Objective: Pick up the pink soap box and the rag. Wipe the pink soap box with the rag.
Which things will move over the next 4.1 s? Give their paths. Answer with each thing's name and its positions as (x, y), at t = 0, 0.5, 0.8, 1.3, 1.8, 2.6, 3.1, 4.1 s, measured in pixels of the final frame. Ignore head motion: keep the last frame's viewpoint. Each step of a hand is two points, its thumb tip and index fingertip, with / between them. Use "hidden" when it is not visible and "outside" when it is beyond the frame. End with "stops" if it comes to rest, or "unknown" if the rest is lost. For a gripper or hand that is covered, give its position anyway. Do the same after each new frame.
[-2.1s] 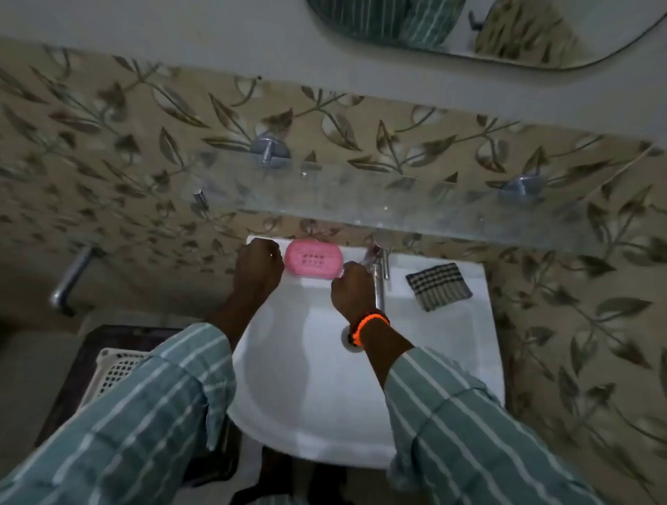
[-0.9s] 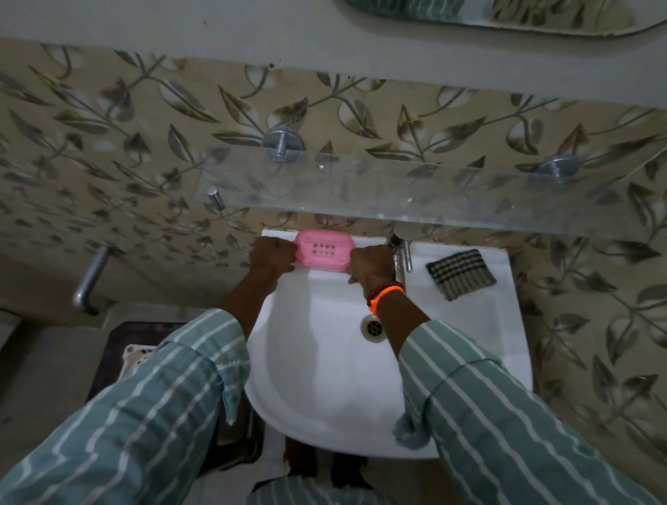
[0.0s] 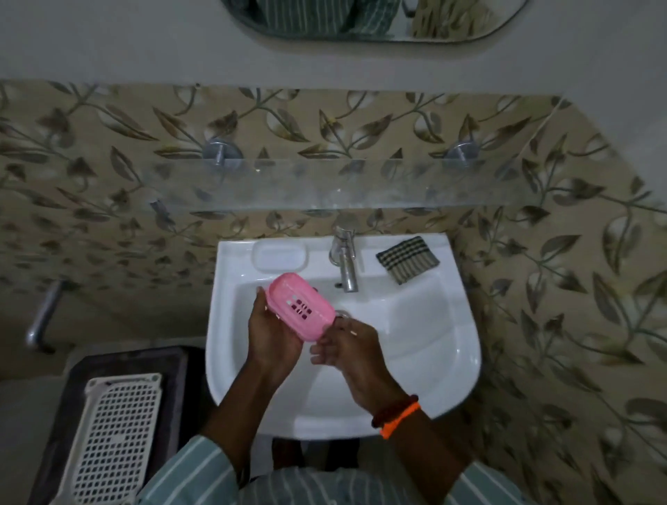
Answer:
pink soap box: (301, 307) (324, 337) (332, 335) (334, 332) (317, 356) (301, 366) (295, 381) (290, 407)
checkered rag: (407, 259) (407, 259) (409, 253) (418, 303) (331, 348) (306, 348) (305, 347) (279, 358)
left hand: (265, 291)/(298, 288) (293, 299)/(334, 312) (303, 299)/(345, 313) (296, 295)/(348, 309) (297, 306)/(342, 309) (282, 316)/(329, 320) (286, 326)/(333, 331) (283, 342)/(319, 338)
right hand: (323, 336)/(320, 329) (396, 287)/(407, 270) (410, 277)/(405, 270) (436, 276)/(423, 275) (319, 333)/(316, 311) (298, 348)/(292, 331) (302, 351)/(303, 337) (296, 367)/(294, 357)

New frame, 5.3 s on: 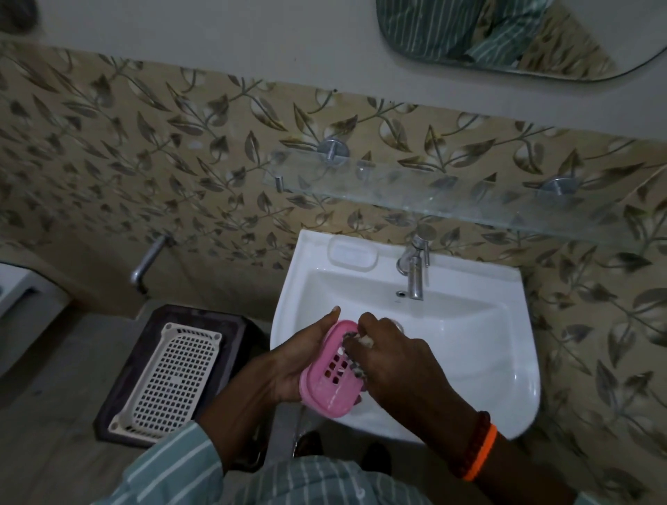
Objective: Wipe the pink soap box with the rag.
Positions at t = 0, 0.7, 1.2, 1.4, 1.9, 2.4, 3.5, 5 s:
pink soap box: (335, 370) (320, 366) (313, 375) (316, 374) (315, 382) (319, 356) (331, 357) (336, 326)
checkered rag: (355, 356) (360, 382) (358, 366) (353, 392) (346, 366) (347, 371) (356, 360) (344, 382)
left hand: (341, 309)/(371, 348) (342, 310)/(355, 356) (340, 319)/(347, 366) (341, 317)/(349, 360) (341, 322)/(351, 363) (330, 294)/(350, 324) (340, 292)/(359, 312) (338, 265)/(366, 290)
right hand: (358, 370)/(356, 349) (360, 380)/(336, 362) (377, 387)/(362, 366) (352, 405)/(332, 385) (366, 364)/(358, 354) (355, 387)/(337, 365) (358, 371)/(346, 353) (350, 389)/(335, 374)

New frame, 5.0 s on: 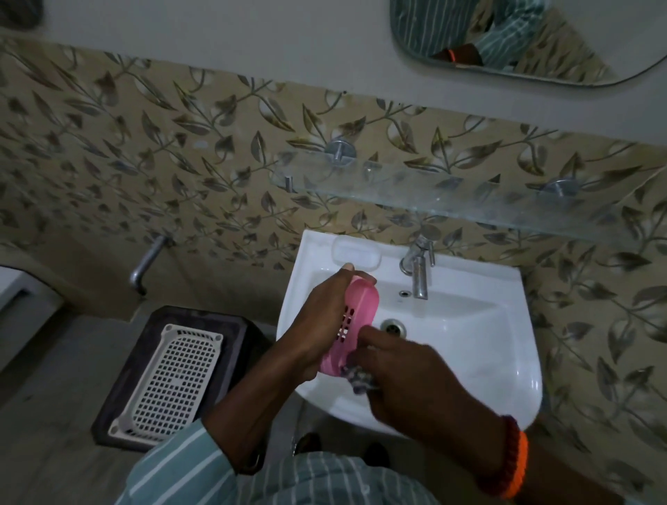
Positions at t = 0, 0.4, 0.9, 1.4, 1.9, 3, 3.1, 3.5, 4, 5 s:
pink soap box: (350, 324) (354, 313) (360, 310) (359, 355) (351, 337) (339, 322) (339, 325) (343, 325) (333, 332) (346, 329)
checkered rag: (360, 379) (371, 367) (364, 352) (369, 334) (365, 354) (348, 369) (353, 348) (349, 360) (356, 333) (366, 336)
left hand: (352, 263)/(379, 288) (334, 257)/(367, 263) (336, 274)/(374, 281) (347, 286)/(376, 301) (331, 279)/(369, 294) (318, 270)/(354, 280) (326, 281)/(365, 293) (329, 285)/(366, 296) (314, 275)/(365, 292) (322, 261)/(369, 284)
right hand: (366, 386)/(351, 371) (365, 373)/(352, 356) (359, 343)/(343, 325) (363, 344)/(351, 313) (368, 374)/(352, 342) (337, 382)/(330, 354) (349, 347)/(341, 323) (347, 381)/(326, 344) (356, 341)/(356, 311) (373, 350)/(367, 327)

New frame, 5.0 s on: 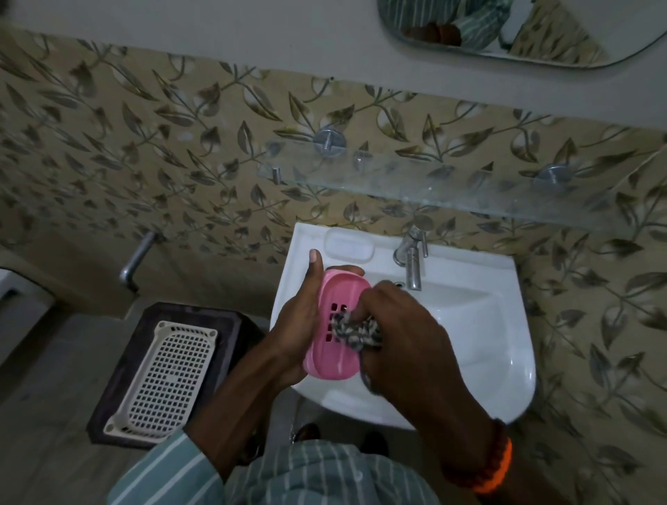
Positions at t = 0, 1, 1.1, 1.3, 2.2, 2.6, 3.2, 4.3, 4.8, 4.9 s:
pink soap box: (337, 324) (334, 312) (330, 312) (332, 324) (335, 329) (319, 320) (317, 346) (331, 275) stops
checkered rag: (356, 331) (353, 352) (353, 345) (372, 320) (381, 291) (361, 342) (374, 301) (311, 307) (318, 314) (319, 315)
left hand: (310, 255)/(359, 277) (305, 248)/(349, 267) (300, 249)/(346, 272) (306, 256)/(350, 276) (323, 246)/(368, 291) (303, 240)/(349, 283) (313, 255)/(365, 324) (284, 249)/(333, 237) unknown
right hand: (363, 344)/(357, 322) (322, 364)/(366, 314) (330, 355)/(366, 318) (355, 322)/(372, 297) (386, 319)/(366, 296) (378, 379)/(342, 368) (396, 332)/(369, 315) (289, 325)/(281, 290) unknown

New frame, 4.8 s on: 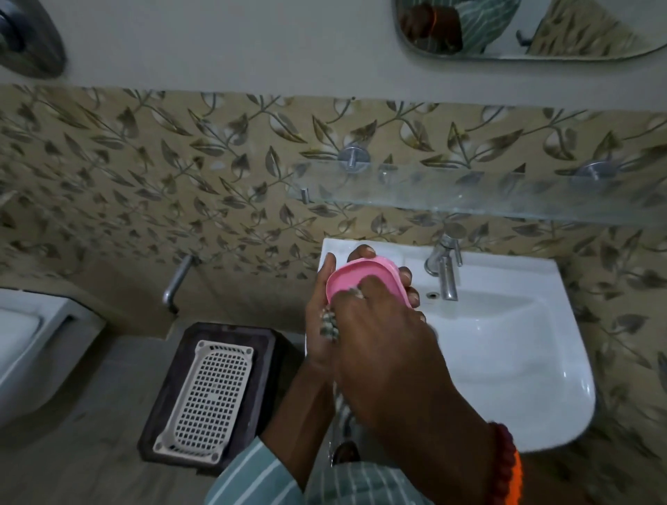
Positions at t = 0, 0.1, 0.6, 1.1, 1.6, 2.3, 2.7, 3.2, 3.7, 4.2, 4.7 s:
pink soap box: (363, 291) (363, 291) (359, 290) (359, 289) (358, 301) (357, 320) (361, 322) (367, 323) (364, 324) (360, 325) (358, 321)
checkered rag: (357, 333) (358, 334) (363, 339) (368, 343) (373, 355) (394, 334) (393, 336) (420, 326) (390, 327) (409, 327) (419, 329)

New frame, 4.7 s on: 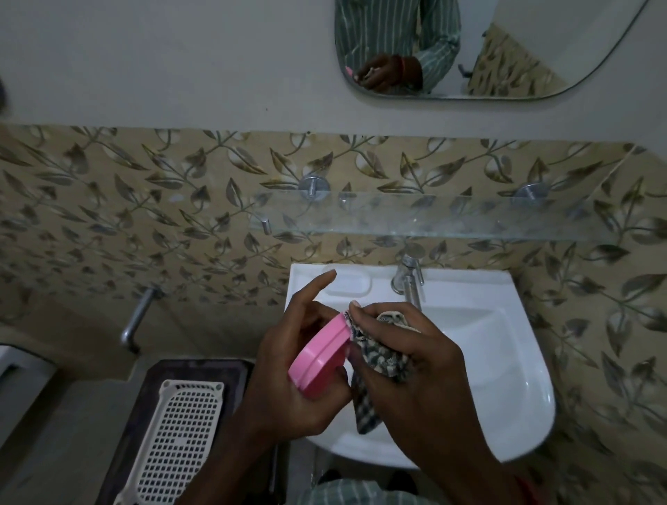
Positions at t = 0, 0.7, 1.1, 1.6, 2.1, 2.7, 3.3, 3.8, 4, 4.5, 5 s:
pink soap box: (320, 355) (337, 323) (345, 330) (339, 340) (333, 352) (337, 335) (332, 352) (319, 352) (327, 342) (341, 336) (330, 354)
checkered rag: (377, 359) (387, 337) (394, 340) (394, 345) (382, 364) (376, 336) (383, 307) (362, 323) (387, 341) (373, 324) (379, 353)
left hand: (348, 366)/(331, 271) (338, 331)/(358, 287) (346, 337)/(367, 297) (348, 335)/(374, 307) (355, 341)/(376, 314) (324, 373)/(324, 329) (328, 381)/(342, 335) (337, 354)/(345, 308) (326, 354)/(338, 321) (354, 341)/(362, 307) (347, 350)/(363, 323)
right hand: (355, 350)/(347, 302) (389, 326)/(373, 278) (398, 339)/(369, 285) (359, 354)/(342, 307) (366, 355)/(342, 322) (378, 367)/(369, 348) (387, 326)/(371, 318) (366, 329)/(351, 324) (362, 336)/(360, 314) (378, 353)/(356, 307) (356, 351)/(337, 341)

